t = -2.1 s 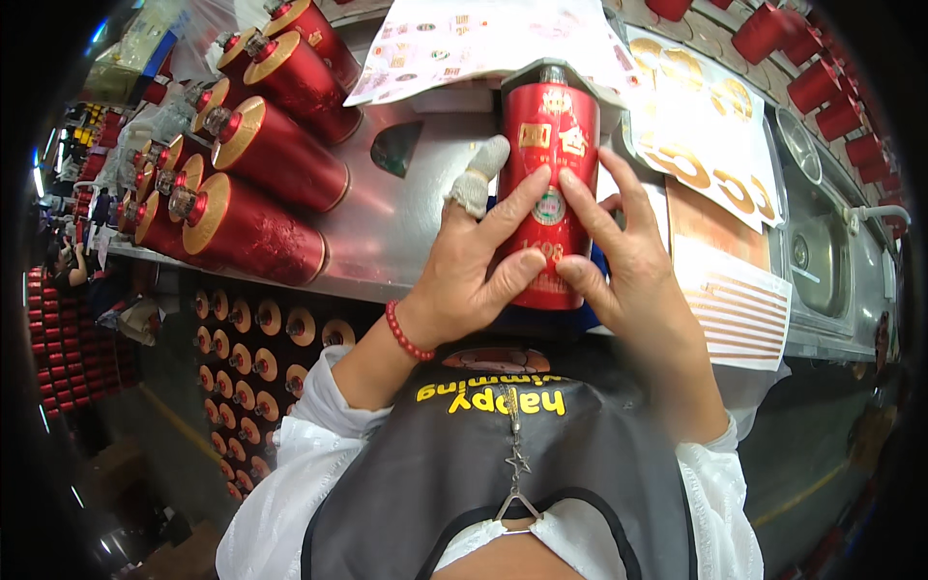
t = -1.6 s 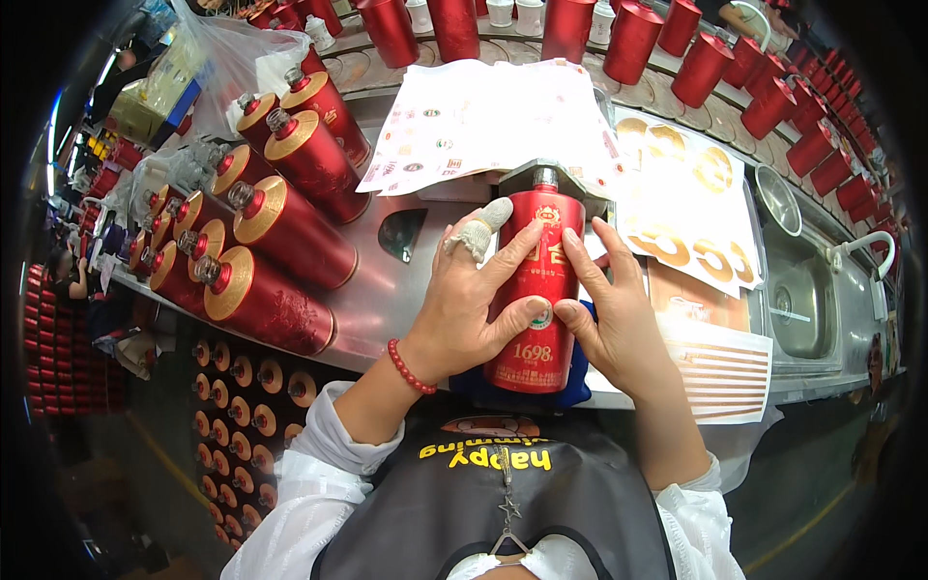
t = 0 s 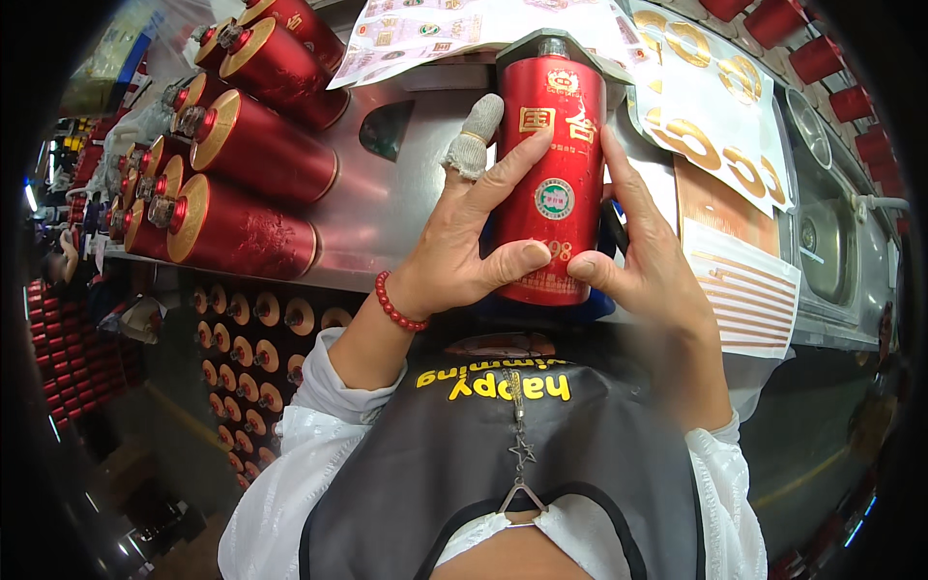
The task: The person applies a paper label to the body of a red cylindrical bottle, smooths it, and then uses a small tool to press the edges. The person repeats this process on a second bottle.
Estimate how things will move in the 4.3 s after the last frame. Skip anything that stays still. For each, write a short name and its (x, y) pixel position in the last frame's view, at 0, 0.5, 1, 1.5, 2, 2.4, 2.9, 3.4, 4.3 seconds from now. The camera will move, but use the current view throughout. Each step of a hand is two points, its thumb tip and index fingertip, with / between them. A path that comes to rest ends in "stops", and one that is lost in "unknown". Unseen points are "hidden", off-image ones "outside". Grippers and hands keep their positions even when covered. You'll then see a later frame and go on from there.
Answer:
left hand: (551, 264)/(546, 140) (514, 159)/(502, 90) (535, 107)/(514, 75) (528, 191)/(521, 107) (559, 210)/(556, 126) (551, 207)/(541, 117) (536, 261)/(504, 122) (537, 282)/(505, 126) (550, 343)/(588, 252)
right hand: (559, 273)/(604, 128) (603, 167)/(616, 111) (584, 123)/(594, 97) (589, 214)/(611, 123) (565, 199)/(579, 117) (583, 197)/(602, 116) (575, 281)/(604, 136) (570, 298)/(604, 136) (566, 297)/(607, 142)

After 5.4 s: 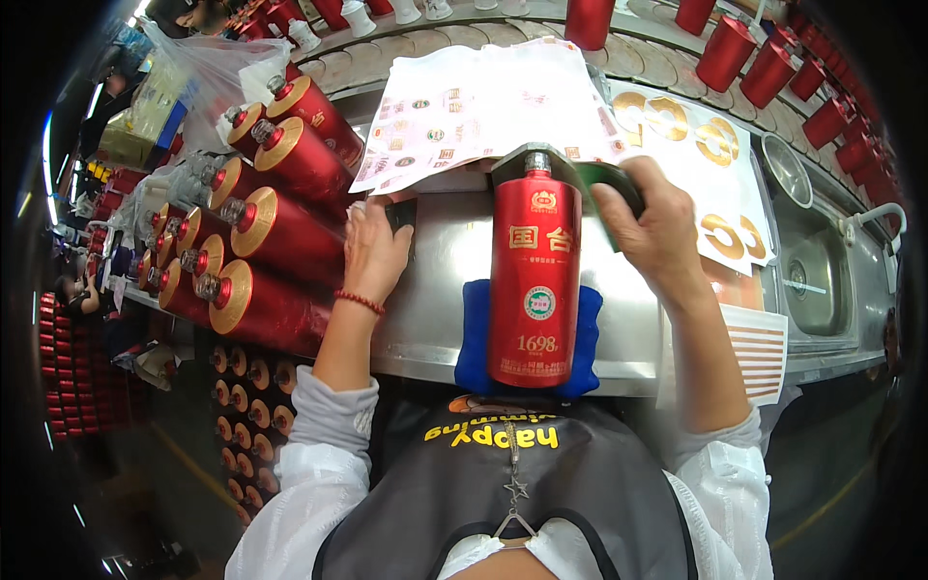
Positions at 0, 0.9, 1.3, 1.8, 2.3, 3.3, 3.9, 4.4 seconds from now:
dark green scraper: (400, 216) (499, 348) (463, 340) (479, 232) (508, 208) (434, 276) (432, 285) (432, 285)
dark green scraper: (606, 196) (579, 349) (599, 350) (606, 219) (577, 216) hidden hidden hidden
thin gold strip decal: hidden hidden hidden hidden hidden (706, 279) (537, 376) (534, 365)
left hand: (407, 226)/(384, 201) (508, 334)/(495, 298) (481, 327)/(469, 290) (494, 225)/(485, 199) (513, 189)/(512, 169) (431, 259)/(413, 232) (513, 371)/(501, 365) (504, 359)/(489, 359)
right hand: (598, 188)/(610, 180) (580, 328)/(586, 293) (598, 329)/(600, 302) (592, 221)/(601, 207) (565, 203)/(572, 182) (715, 288)/(719, 287) (559, 381)/(574, 371) (555, 369)/(577, 363)

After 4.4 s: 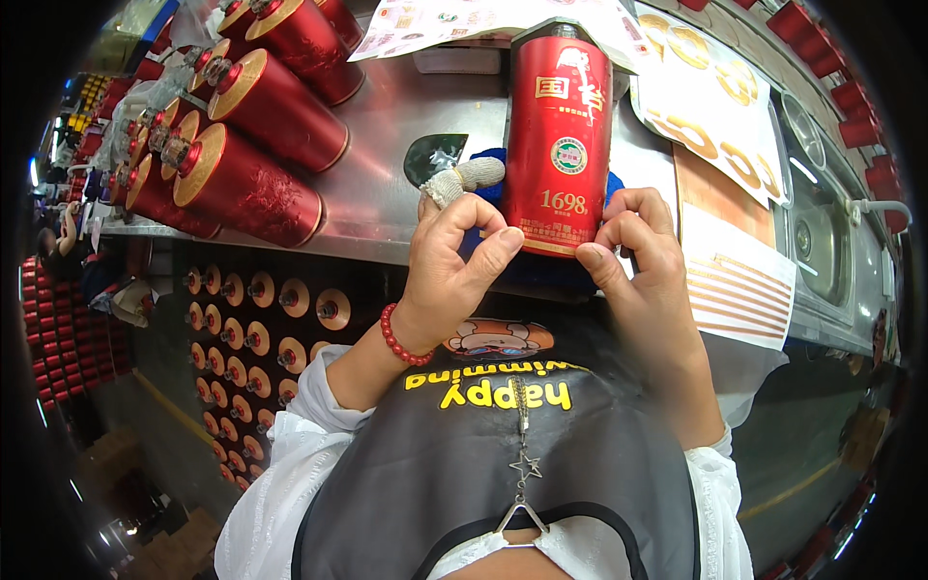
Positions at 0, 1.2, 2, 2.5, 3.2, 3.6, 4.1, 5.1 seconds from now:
thin gold strip decal: (551, 246) (547, 247) (554, 247) (551, 245) (548, 246) (575, 253) (580, 254) (610, 258)
left hand: (515, 237)/(497, 240) (510, 233)/(494, 239) (516, 238)/(505, 238) (514, 240)/(505, 236) (493, 271)/(502, 229) (539, 320)/(552, 277) (529, 281)/(558, 286) (559, 282)/(571, 286)
right hand: (576, 252)/(601, 249) (573, 252)/(606, 255) (578, 249)/(611, 253) (578, 250)/(614, 255) (580, 248)/(615, 256) (596, 240)/(602, 256) (601, 264)/(620, 264) (624, 264)/(639, 263)

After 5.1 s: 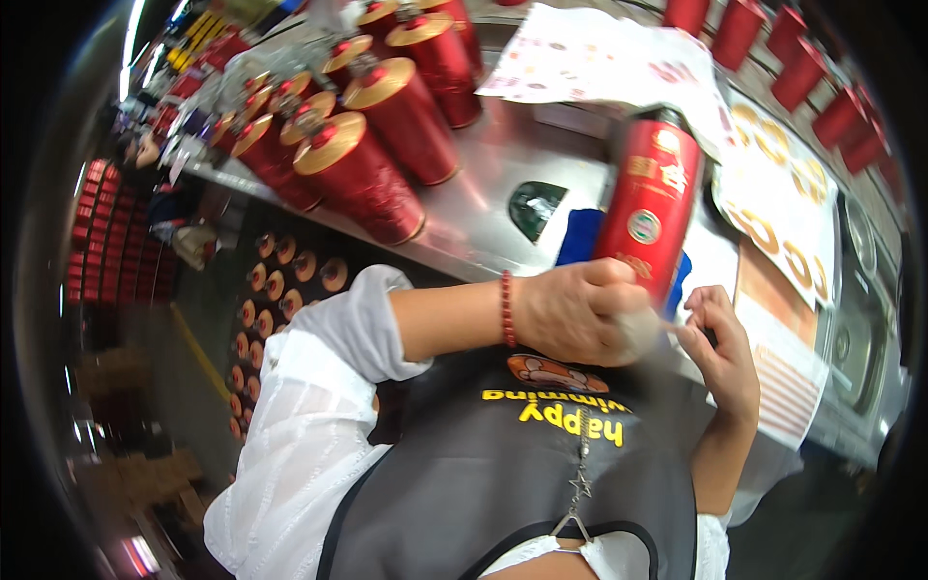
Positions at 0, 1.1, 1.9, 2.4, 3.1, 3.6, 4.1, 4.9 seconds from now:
thin gold strip decal: (667, 328) (642, 317) (634, 314) (638, 312) (638, 314) (635, 312) stops
left hand: (619, 339)/(629, 344) (592, 316)/(606, 330) (581, 314)/(595, 329) (591, 317)/(613, 328) (592, 320)/(615, 327) (631, 332)/(671, 325) (614, 293)/(613, 218) (625, 297)/(621, 217)
right hand: (678, 336)/(690, 338) (667, 328)/(681, 337) (660, 326)/(677, 334) (656, 322)/(673, 329) (652, 322)/(670, 327) (658, 322)/(664, 321) (647, 349)/(659, 312) (646, 349)/(643, 314)

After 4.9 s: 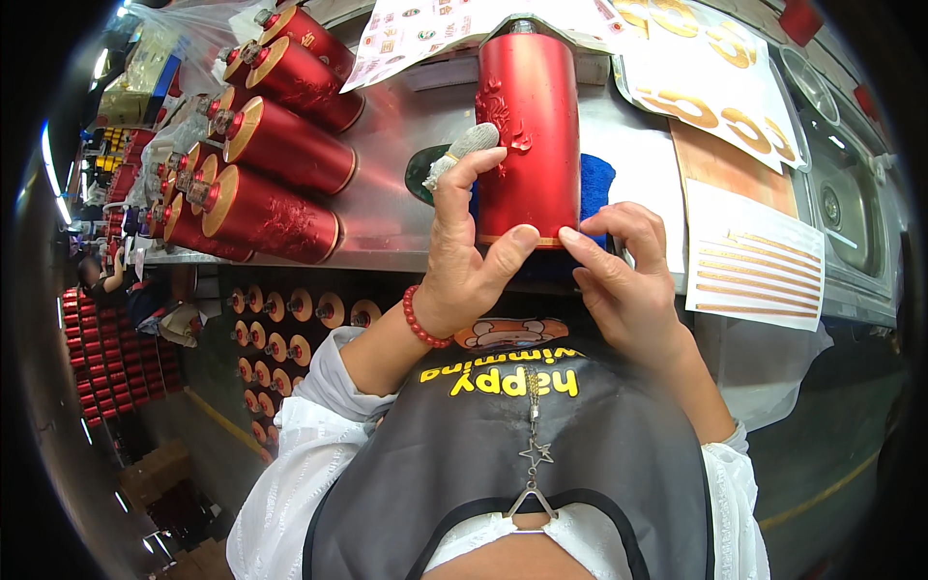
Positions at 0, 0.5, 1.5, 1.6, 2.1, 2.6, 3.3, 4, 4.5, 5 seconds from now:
red bottle with gold lettering: (529, 138) (529, 138) (529, 137) (536, 120) (531, 134) (529, 144) (505, 153) (356, 84) (345, 85) (345, 85)
dark green scraper: (422, 173) (422, 173) (422, 173) (422, 173) (422, 173) (422, 173) (422, 173) (422, 173) (444, 180) (409, 165)
dark green scraper: hidden hidden (573, 248) (580, 244) (585, 255) (591, 257) hidden hidden hidden hidden
thin gold strip decal: (548, 242) (551, 242) (515, 242) (535, 240) (530, 246) (523, 246) (532, 288) hidden hidden hidden
left hand: (533, 230)/(495, 150) (528, 227)/(494, 150) (531, 247)/(502, 163) (546, 242)/(528, 157) (546, 250)/(524, 166) (514, 252)/(485, 177) (440, 24)/(457, 37) (329, 45)/(303, 58) (451, 213)/(457, 176) (422, 209)/(417, 175)
right hand: (590, 275)/(559, 240) (590, 271)/(566, 232) (576, 216)/(576, 200) (580, 216)/(579, 201) (586, 228)/(586, 212) (590, 235)/(589, 217) (570, 261)/(562, 191) outside outside unknown

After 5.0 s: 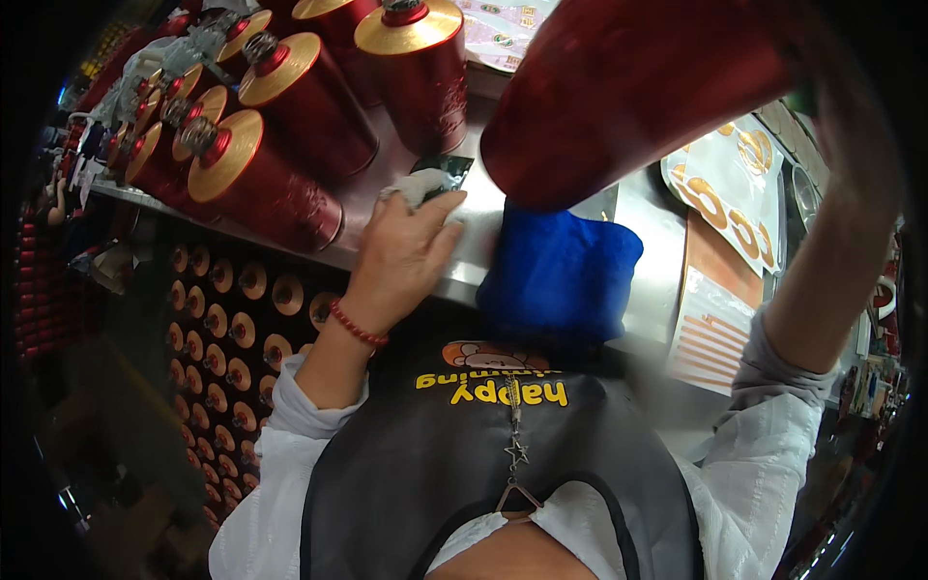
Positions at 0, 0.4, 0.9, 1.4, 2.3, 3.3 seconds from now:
plain red bottle: (647, 35) (478, 177) (458, 158) (439, 176) (471, 192) (466, 173)
dark green scraper: (442, 173) (378, 182) hidden hidden hidden (347, 193)
gold ring decal: hidden hidden hidden (755, 200) (758, 183) (496, 152)
left hand: (450, 227)/(455, 189) (407, 228)/(398, 191) (408, 141)/(412, 80) (375, 166)/(386, 91) (444, 188)/(465, 109) (440, 185)/(439, 95)

